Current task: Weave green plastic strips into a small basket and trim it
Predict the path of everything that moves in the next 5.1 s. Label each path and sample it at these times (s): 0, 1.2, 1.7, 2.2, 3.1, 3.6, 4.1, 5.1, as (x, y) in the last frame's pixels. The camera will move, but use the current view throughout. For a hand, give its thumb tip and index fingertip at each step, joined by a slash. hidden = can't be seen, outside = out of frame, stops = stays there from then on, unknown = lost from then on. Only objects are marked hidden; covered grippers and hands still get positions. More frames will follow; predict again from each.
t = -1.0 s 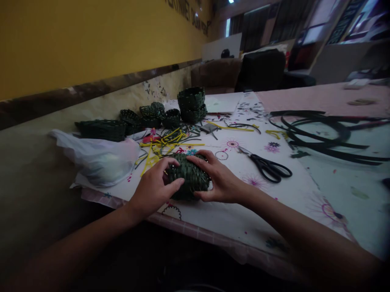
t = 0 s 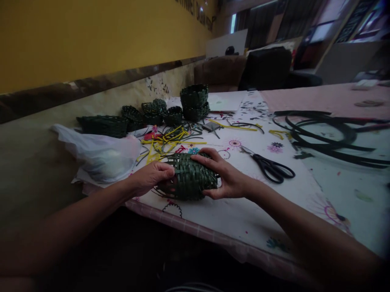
unfinished green woven basket with loose strip ends: (190, 177) (190, 173) (197, 147) (208, 148) (210, 150) (213, 146) (209, 145) (201, 148)
left hand: (178, 171)/(171, 183) (182, 164)/(178, 174) (192, 153)/(194, 149) (206, 152)/(210, 147) (206, 153)/(213, 152) (205, 153)/(202, 137) unknown
right hand: (203, 195)/(191, 158) (200, 191)/(192, 154) (203, 172)/(212, 139) (218, 152)/(224, 134) (219, 151)/(217, 155) (228, 147)/(229, 152) (228, 145)/(231, 148) (211, 147)/(204, 134)

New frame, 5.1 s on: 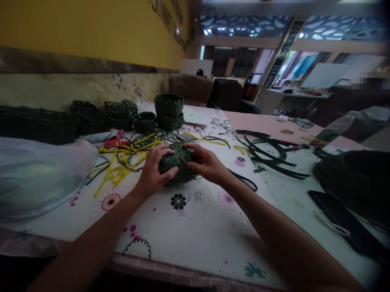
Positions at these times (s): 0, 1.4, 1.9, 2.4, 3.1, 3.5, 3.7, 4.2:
left hand: (175, 167)/(173, 153) (173, 158)/(174, 154) (176, 158)/(177, 156) (176, 159)/(176, 157) (173, 159)/(174, 155) (174, 158)/(177, 152) stops
right hand: (189, 164)/(182, 148) (185, 161)/(191, 155) (185, 161)/(190, 156) (189, 154)/(194, 151) (182, 161)/(188, 165) (183, 159)/(191, 165) (183, 159)/(190, 165) (192, 159)/(193, 168)

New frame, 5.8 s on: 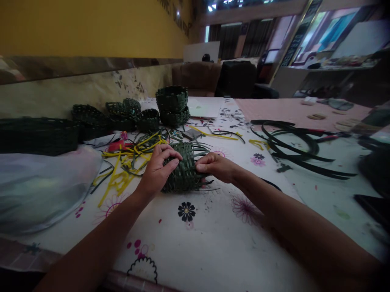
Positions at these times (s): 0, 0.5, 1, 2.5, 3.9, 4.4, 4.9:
unfinished green woven basket with loose strip ends: (182, 168) (182, 166) (182, 167) (186, 165) (188, 165) (190, 164) (193, 162)
left hand: (178, 159)/(181, 160) (178, 166)/(180, 156) (180, 169)/(179, 161) (170, 165)/(176, 149) (172, 171)/(172, 160) (180, 174)/(189, 157) (191, 163)/(195, 156)
right hand: (195, 168)/(201, 177) (197, 166)/(201, 176) (194, 168)/(202, 177) (198, 158)/(201, 165) (202, 160)/(211, 167) (196, 166)/(195, 165) (199, 160)/(200, 161)

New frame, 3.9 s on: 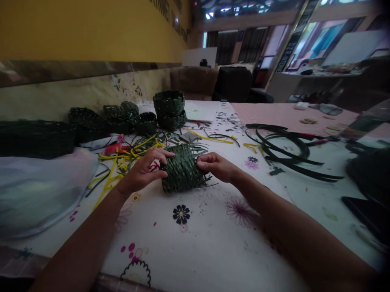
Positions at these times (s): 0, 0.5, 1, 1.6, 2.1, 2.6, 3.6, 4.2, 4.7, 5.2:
unfinished green woven basket with loose strip ends: (183, 169) (185, 168) (188, 166) (190, 165) (190, 166) (189, 166) (189, 168) stops
left hand: (167, 174)/(168, 164) (175, 178)/(184, 161) (186, 166)/(189, 159) (188, 163)/(192, 159) (188, 159)/(191, 160) (185, 160)/(190, 161) (187, 161)/(191, 162) (186, 163)/(191, 164) (187, 164)/(191, 164) (188, 166)/(192, 167)
right hand: (196, 164)/(205, 171) (191, 170)/(190, 168) (193, 164)/(195, 164) (197, 162)/(199, 164) (199, 160)/(206, 166) (194, 161)/(207, 166) (193, 167)/(201, 167) (192, 167)/(200, 167) (192, 169)/(202, 167) (206, 167)/(209, 173)

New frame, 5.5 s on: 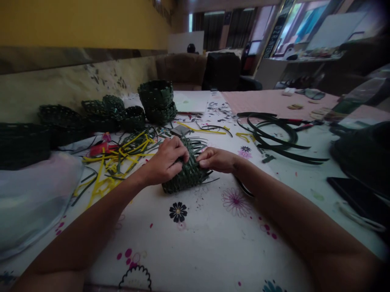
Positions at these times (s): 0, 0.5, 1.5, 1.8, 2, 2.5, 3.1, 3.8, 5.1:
unfinished green woven basket with loose strip ends: (184, 167) (183, 167) (183, 164) (184, 159) (184, 159) (186, 160) (188, 153) (184, 148) (184, 150)
left hand: (181, 163)/(186, 164) (180, 162)/(185, 164) (186, 150)/(184, 160) (178, 158)/(188, 143) (171, 165)/(187, 145) (177, 167)/(183, 152) (179, 168)/(183, 157) (176, 147)/(167, 130) (167, 154)/(169, 155)
right hand: (199, 167)/(201, 171) (198, 161)/(204, 169) (192, 163)/(200, 166) (194, 151)/(198, 159) (196, 149)/(197, 158) (199, 148)/(204, 157) (201, 156)/(208, 160) (195, 153)/(196, 159) (180, 159)/(183, 166)

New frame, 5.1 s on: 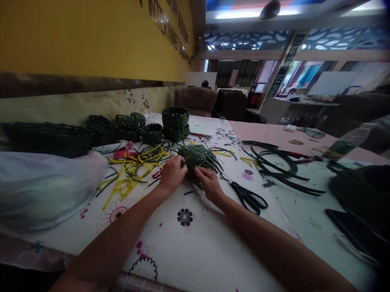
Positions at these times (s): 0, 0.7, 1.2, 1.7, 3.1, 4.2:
left hand: (182, 164)/(184, 164) (183, 167)/(184, 167) (185, 165)/(184, 164) (188, 167)/(184, 164) (189, 163)/(186, 147) (188, 166)/(185, 150)
right hand: (194, 168)/(194, 175) (193, 172)/(195, 180) (188, 171)/(188, 173) (189, 172)/(190, 176) (203, 168)/(203, 171) (201, 169)/(199, 172)

